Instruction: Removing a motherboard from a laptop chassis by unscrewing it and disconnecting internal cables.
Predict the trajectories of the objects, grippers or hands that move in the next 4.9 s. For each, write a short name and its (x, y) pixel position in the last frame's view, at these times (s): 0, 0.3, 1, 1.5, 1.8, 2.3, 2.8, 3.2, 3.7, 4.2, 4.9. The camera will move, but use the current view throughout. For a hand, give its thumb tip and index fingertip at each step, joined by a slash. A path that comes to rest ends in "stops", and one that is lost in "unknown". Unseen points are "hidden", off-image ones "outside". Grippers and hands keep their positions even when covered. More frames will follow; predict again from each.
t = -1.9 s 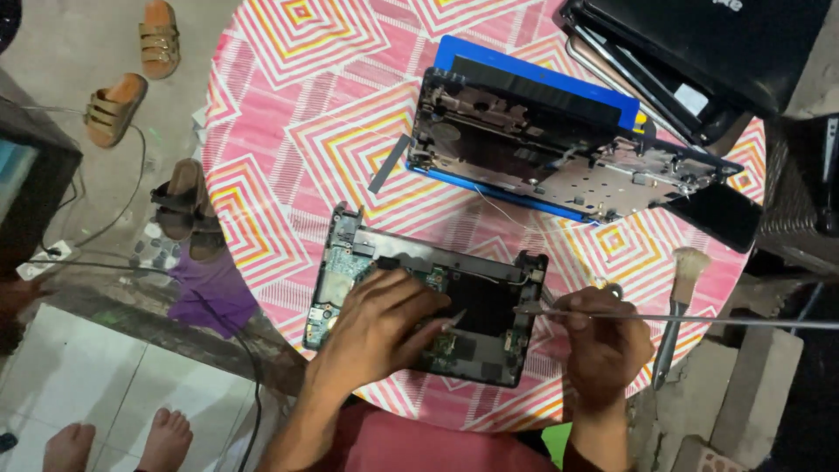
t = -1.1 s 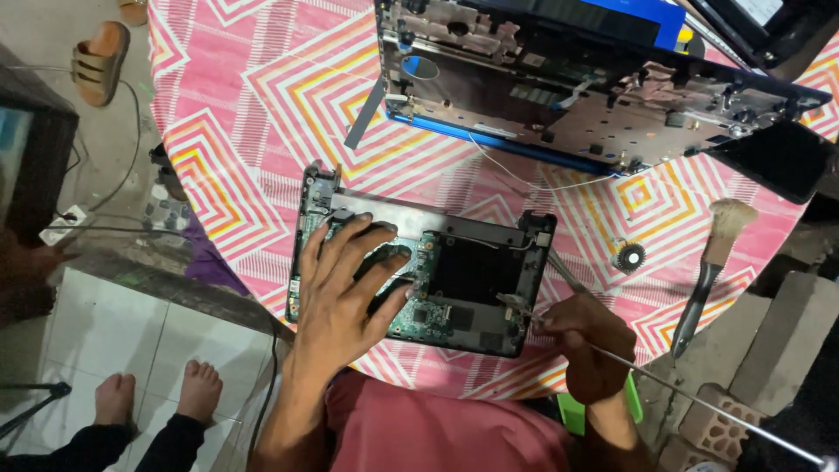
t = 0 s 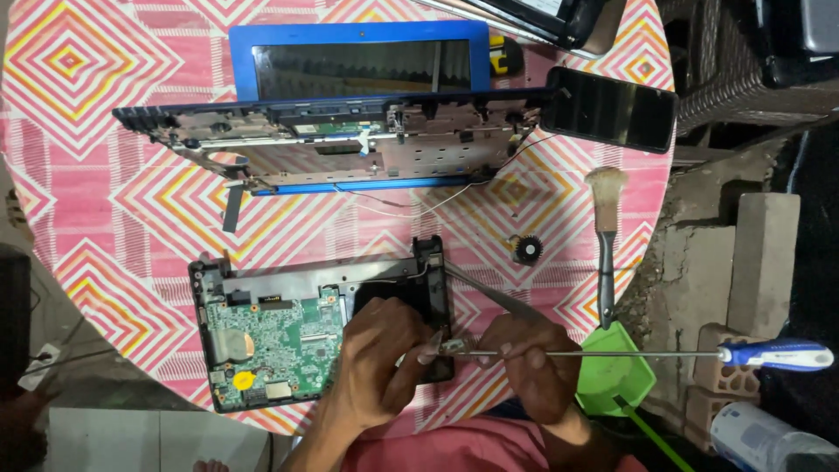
long screwdriver with blue and white handle: (655, 354) (613, 330) (553, 266) (481, 285) (469, 264) stops
green laptop motherboard: (282, 346) (282, 346) (282, 346) (282, 346) (282, 346) (263, 369) (275, 364) (252, 366) (261, 354) (251, 355) (242, 355)
small round black cooling fan: (527, 249) (527, 249) (527, 249) (527, 249) (527, 249) (535, 250) (543, 261) (407, 334) (198, 448) (139, 421) (167, 392)
black laptop bottom chassis: (323, 330) (323, 330) (323, 330) (323, 330) (323, 330) (322, 329) (326, 333) (269, 354) (272, 347) (268, 347) (268, 337)
small metal bracket: (454, 346) (465, 359) (479, 382) (489, 399) (496, 410) hidden hidden hidden hidden hidden hidden
left hand: (433, 352)/(432, 354) (440, 370)/(440, 363) (310, 282)/(297, 275) (359, 339)/(346, 309) (390, 366)/(386, 342) (279, 435)/(245, 408) (277, 433)/(225, 386) outside/(208, 430) (220, 441)/(201, 454) (193, 406)/(174, 412) (211, 388)/(199, 397)
right hand: (535, 354)/(511, 354) (563, 341)/(540, 343) (562, 343)/(560, 334) (505, 349)/(514, 346) (547, 297)/(551, 277) (543, 256)/(552, 234) (561, 247)/(573, 251) (317, 415)/(303, 399) (282, 414)/(267, 389) (236, 413)/(228, 377) (220, 412)/(217, 374)

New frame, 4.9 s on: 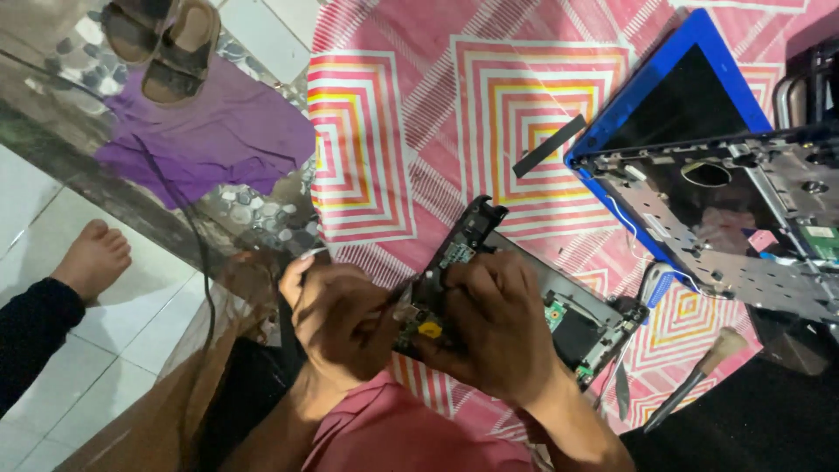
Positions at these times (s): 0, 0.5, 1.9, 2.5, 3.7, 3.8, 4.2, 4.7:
green laptop motherboard: (485, 308) (481, 315) (675, 378) (583, 318) (619, 340) (614, 339) (604, 334) (628, 345)
small round black cooling fan: (404, 291) (412, 320) (738, 366) (732, 352) (667, 299) (667, 299) (696, 310) (709, 358)
black laptop bottom chassis: (522, 312) (518, 319) (513, 331) stops
left hand: (397, 299)/(390, 304) (407, 325)/(391, 329) (735, 364)/(744, 341) (735, 349)/(745, 328) (672, 299)/(668, 291) (671, 298)/(667, 290) (701, 306)/(695, 298) (701, 362)/(722, 348)
right hand: (413, 340)/(441, 303) (408, 349)/(440, 321) (786, 382)/(720, 368) (666, 293)/(650, 302) (676, 325)/(680, 315) (675, 323)/(678, 316) (662, 321)/(667, 313) (646, 333)/(650, 330)

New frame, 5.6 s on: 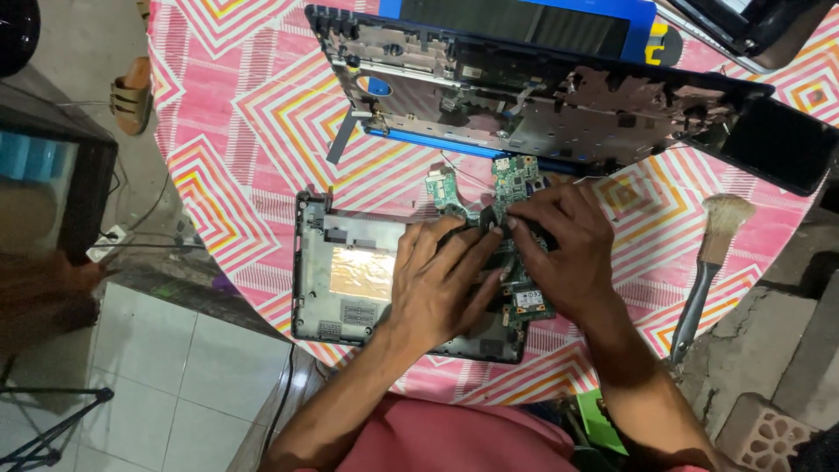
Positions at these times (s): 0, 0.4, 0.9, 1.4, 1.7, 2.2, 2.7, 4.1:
small round black cooling fan: (493, 220) (491, 219) (486, 220) (484, 216) (480, 211) (476, 207) (474, 207) (460, 210)
left hand: (506, 264)/(504, 231) (504, 264)/(501, 231) (501, 262)/(500, 228) (502, 261)/(498, 220) (499, 260)/(492, 214) (497, 257)/(487, 210) (495, 258)/(486, 213) (490, 276)/(472, 220)
right hand: (512, 213)/(505, 209) (515, 214)/(505, 209) (510, 221)/(514, 216) (511, 225)/(513, 214) (512, 221)/(513, 214) (509, 217)/(510, 213) (510, 214)/(504, 207) (523, 231)/(536, 196)

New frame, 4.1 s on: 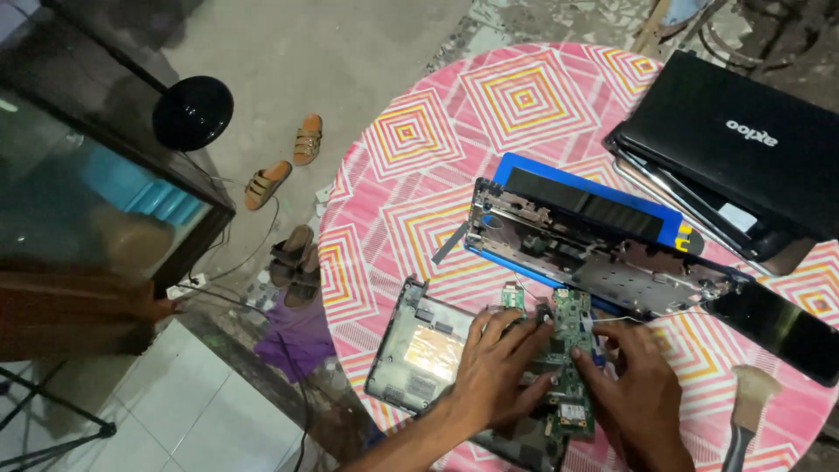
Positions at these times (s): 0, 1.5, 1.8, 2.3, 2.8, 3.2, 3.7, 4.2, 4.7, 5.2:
green laptop motherboard: (557, 361) (430, 384) (436, 377) (425, 353) (426, 349) (435, 348) (437, 352) (427, 352) (415, 356) (413, 352)
small round black cooling fan: (544, 315) (371, 353) (371, 353) (371, 353) (371, 353) (392, 343) (400, 352) (400, 352) (393, 348) (391, 343)
left hand: (553, 375)/(552, 325) (421, 453)/(395, 378) (403, 441)/(396, 380) (354, 433)/(380, 369) (391, 388)/(375, 339) (409, 390)/(395, 344) (379, 394)/(357, 356) (345, 387)/(359, 352) (390, 407)/(397, 353) (405, 397)/(394, 346)
right hand: (579, 358)/(595, 335) (454, 442)/(436, 416) (446, 426)/(420, 400) (442, 421)/(415, 388) (443, 422)/(419, 388) (450, 422)/(426, 386) (451, 421)/(446, 352) (445, 419)/(440, 350) (434, 427)/(439, 356) (415, 416)/(431, 355)

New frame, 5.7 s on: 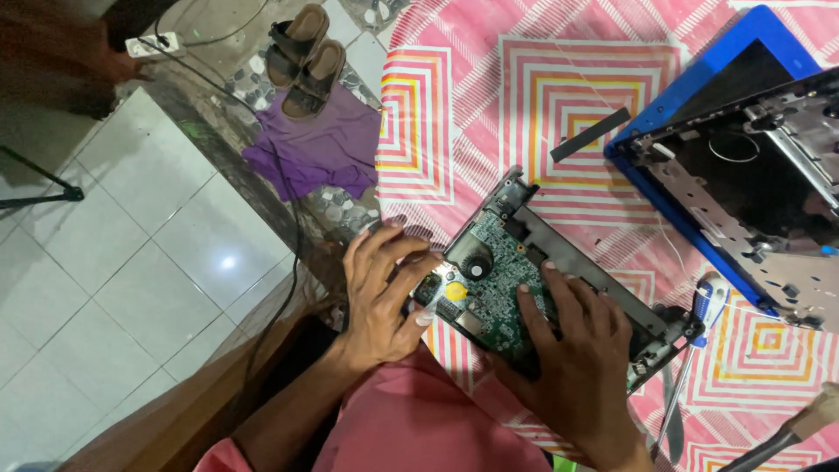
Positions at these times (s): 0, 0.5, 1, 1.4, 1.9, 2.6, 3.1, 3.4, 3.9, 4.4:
left hand: (437, 308)/(439, 256) (423, 311)/(444, 260) (478, 333)/(477, 270) (475, 331)/(475, 276) (480, 326)/(477, 269) (487, 320)/(479, 266) (485, 320)/(477, 274) (485, 307)/(477, 247) (473, 319)/(470, 274) (481, 323)/(470, 264)

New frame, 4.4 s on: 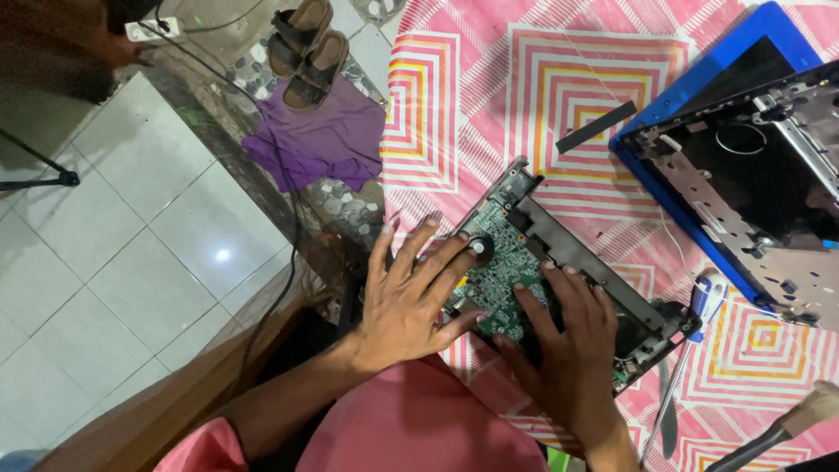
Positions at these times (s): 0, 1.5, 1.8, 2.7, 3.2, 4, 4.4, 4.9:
left hand: (484, 313)/(475, 253) (482, 304)/(481, 250) (483, 294)/(476, 236) (483, 266)/(475, 236) (483, 265)/(468, 245) (456, 283)/(476, 246) (453, 266)/(466, 235) (472, 323)/(471, 271)

